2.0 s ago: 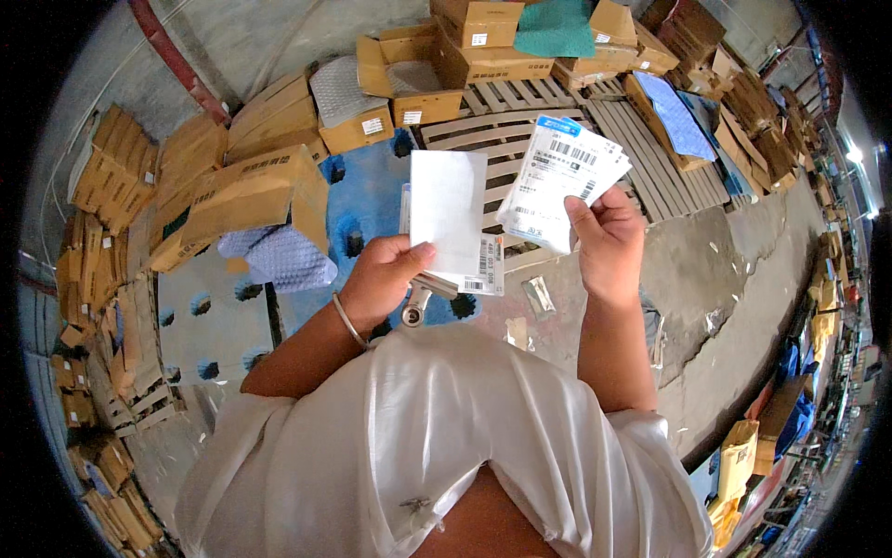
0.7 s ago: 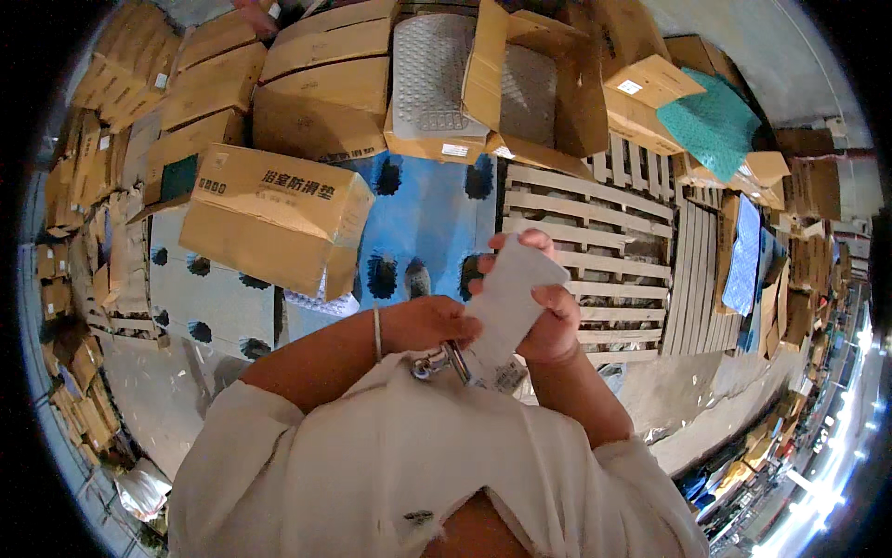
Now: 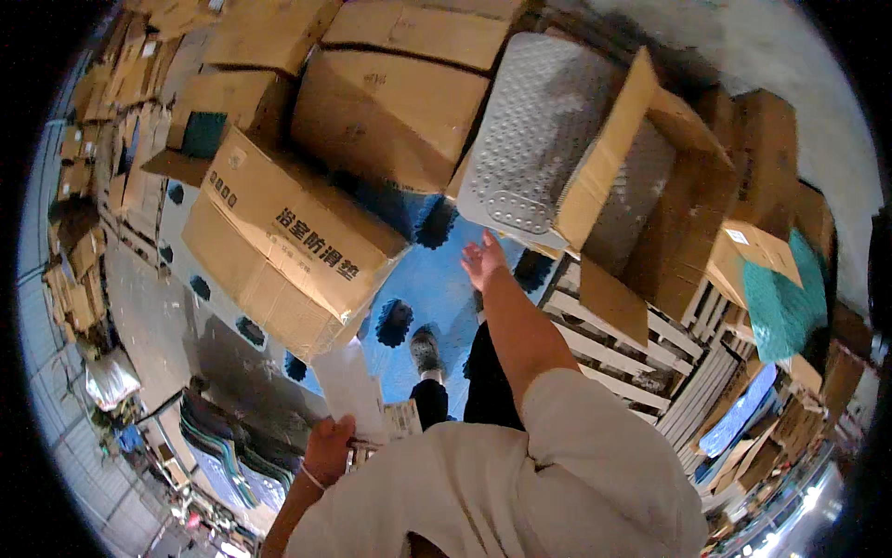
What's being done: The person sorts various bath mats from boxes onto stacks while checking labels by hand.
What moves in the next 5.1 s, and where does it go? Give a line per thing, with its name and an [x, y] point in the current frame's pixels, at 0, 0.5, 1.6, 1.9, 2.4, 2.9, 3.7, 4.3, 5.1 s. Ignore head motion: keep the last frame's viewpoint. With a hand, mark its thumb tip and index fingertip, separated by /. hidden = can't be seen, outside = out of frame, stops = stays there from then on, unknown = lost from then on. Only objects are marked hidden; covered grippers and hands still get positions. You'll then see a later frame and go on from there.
stack of shipping labels: [355, 391] [369, 404] [326, 488] [292, 540] outside outside [248, 532] hidden hidden
gray bath mats: [537, 133] [541, 123] [212, 401] outside outside outside [214, 552] [252, 532] [276, 492]
left hand: [357, 438]/[355, 421] [369, 428]/[369, 441] [353, 508]/[347, 502] [318, 547]/[314, 549] outside outside [266, 536]/[265, 537] [284, 551]/[282, 549] [306, 488]/[310, 486]
right hand: [490, 228]/[479, 235] [517, 194]/[505, 192] unknown

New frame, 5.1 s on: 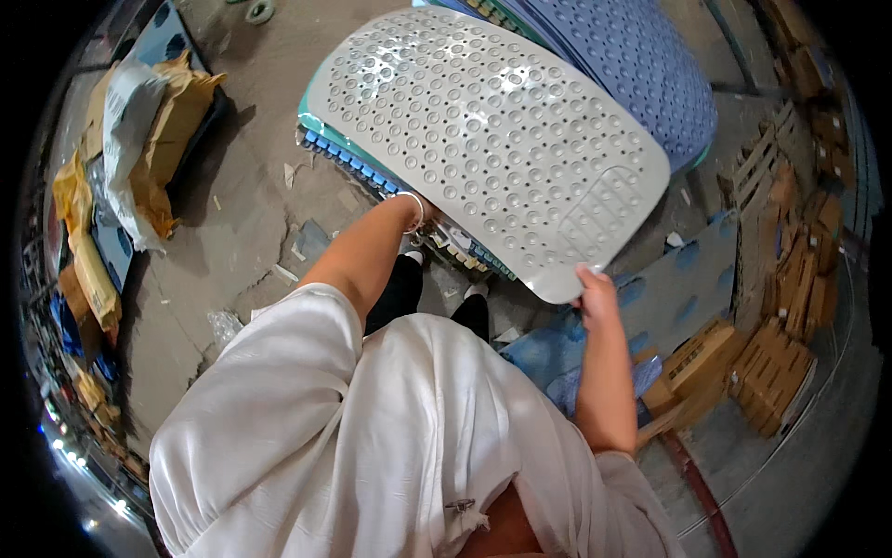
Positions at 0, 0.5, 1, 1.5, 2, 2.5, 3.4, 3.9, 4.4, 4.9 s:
stack of shipping labels: hidden [375, 237] [450, 291] [494, 428] [526, 444] [558, 489] [536, 481] [550, 475] [549, 480] [534, 477]
gray bath mats: [488, 146] [535, 388] stops
beige bath mat: hidden hidden hidden [510, 496] [510, 496] [510, 496] [510, 496] [510, 496] [511, 496] [523, 521]
left hand: [445, 217]/[440, 221] [365, 255]/[355, 250] [447, 277]/[457, 277] [499, 427]/[502, 425] [537, 442]/[535, 440] [565, 489]/[563, 488] [540, 486]/[537, 485] [553, 482]/[551, 482] [551, 487]/[549, 486] [536, 482]/[535, 480]
right hand: [583, 267]/[574, 270] [513, 391]/[511, 392] [435, 466]/[432, 465] [382, 470]/[380, 468] [423, 496]/[418, 494] [440, 517]/[436, 513] [468, 469]/[467, 467] [474, 463]/[471, 457] [491, 473]/[484, 471] [500, 499]/[497, 494]

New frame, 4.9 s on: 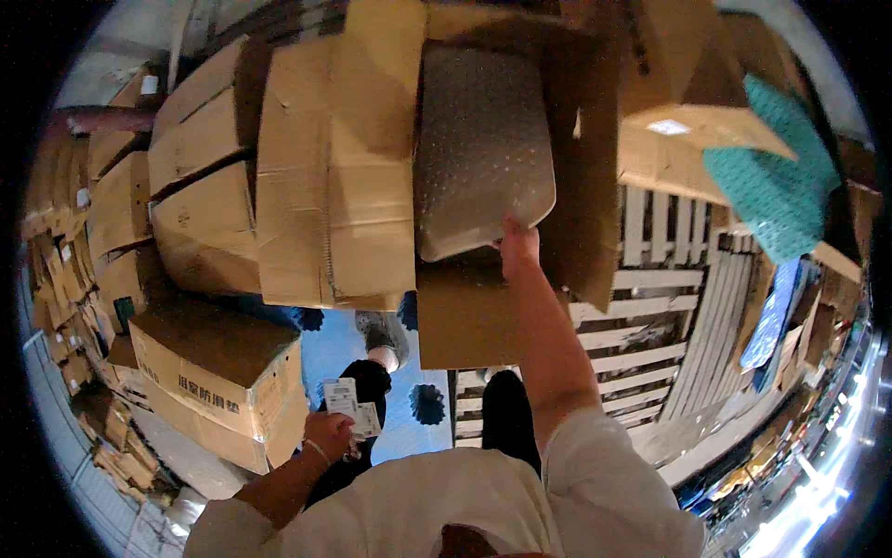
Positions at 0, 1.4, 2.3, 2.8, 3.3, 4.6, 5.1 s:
stack of shipping labels: [350, 407] [395, 557] outside outside outside outside outside
beige bath mat: [484, 151] outside outside outside outside outside outside
left hand: [344, 426]/[347, 424] outside/[399, 556] outside outside outside outside outside
right hand: [515, 213]/[517, 212] outside outside outside outside outside outside

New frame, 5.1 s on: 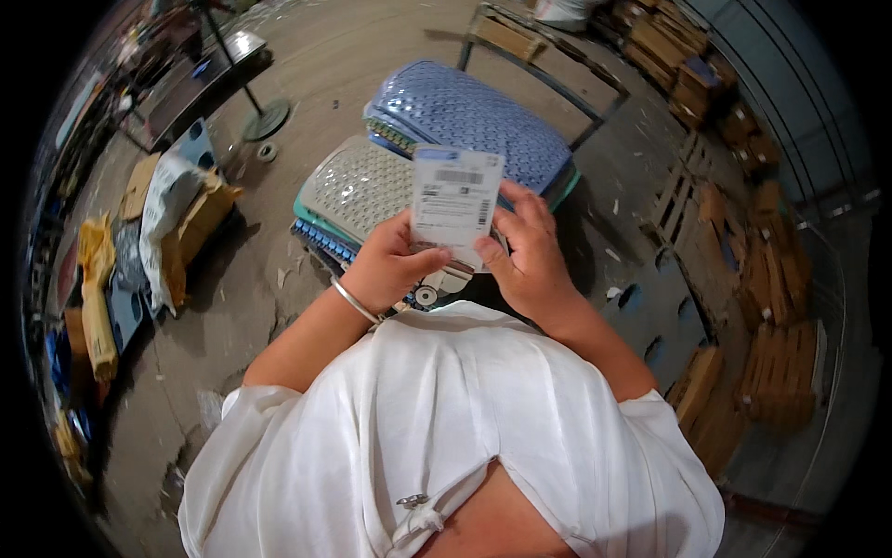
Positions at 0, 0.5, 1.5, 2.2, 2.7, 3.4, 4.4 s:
stack of shipping labels: [454, 206] [498, 310] [489, 504] outside outside outside hidden
left hand: [446, 257]/[451, 223] [493, 281]/[519, 256] [445, 503]/[459, 505] outside outside outside unknown
right hand: [480, 245]/[490, 209] [496, 365]/[496, 350] [444, 516]/[450, 521] outside outside unknown

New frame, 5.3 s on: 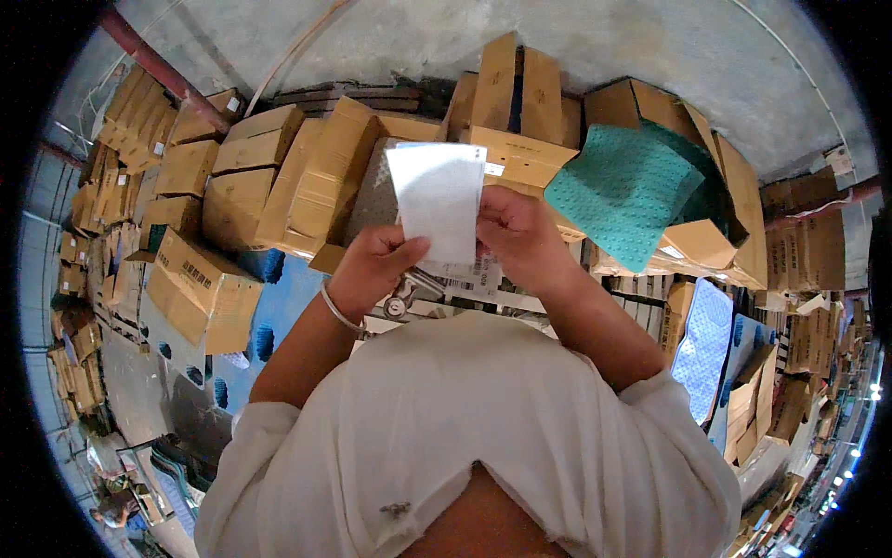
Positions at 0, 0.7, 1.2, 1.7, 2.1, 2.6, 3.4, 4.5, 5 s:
stack of shipping labels: [440, 209] [347, 226] [393, 214] [421, 199] [418, 224] [422, 221] [431, 221] [432, 232] [435, 228]
blue bath mats: hidden hidden [527, 120] [527, 120] [527, 120] hidden hidden hidden [526, 140]
left hand: [423, 242]/[435, 249] [345, 249]/[354, 256] [401, 230]/[397, 240] [427, 203]/[429, 218] [424, 227]/[422, 241] [436, 230]/[423, 239] [439, 225]/[437, 238] [438, 237]/[434, 251] [441, 235]/[441, 249]
right hand: [471, 223]/[456, 211] [544, 245]/[544, 248] [513, 177]/[514, 176] [549, 184]/[552, 185] [540, 184]/[544, 188] unknown

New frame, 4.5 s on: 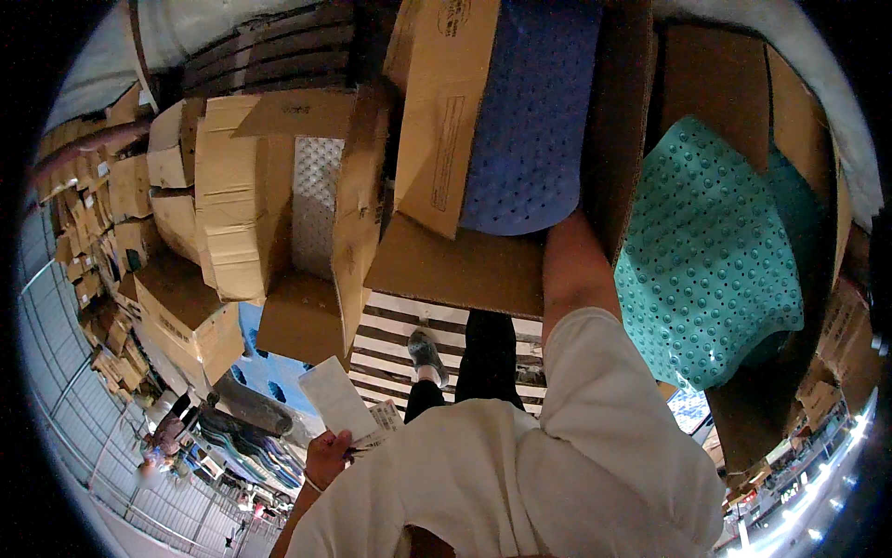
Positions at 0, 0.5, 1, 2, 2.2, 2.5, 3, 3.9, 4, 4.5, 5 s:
stack of shipping labels: [343, 403] [345, 403] [350, 400] [370, 527] [392, 542] [391, 551] [389, 539] [339, 548] [339, 545] [330, 534] [299, 519]
blue bath mats: hidden [538, 112] [540, 101] [299, 536] [317, 546] outside outside outside outside outside [281, 547]
left hand: [345, 433]/[345, 450] [347, 435]/[351, 448] [359, 431]/[368, 444] [384, 529]/[390, 526] [404, 543]/[407, 539] [407, 554]/[412, 552] [396, 544]/[402, 542] [351, 550]/[352, 550] [349, 546]/[350, 546] [340, 537]/[342, 538] [313, 524]/[313, 523]

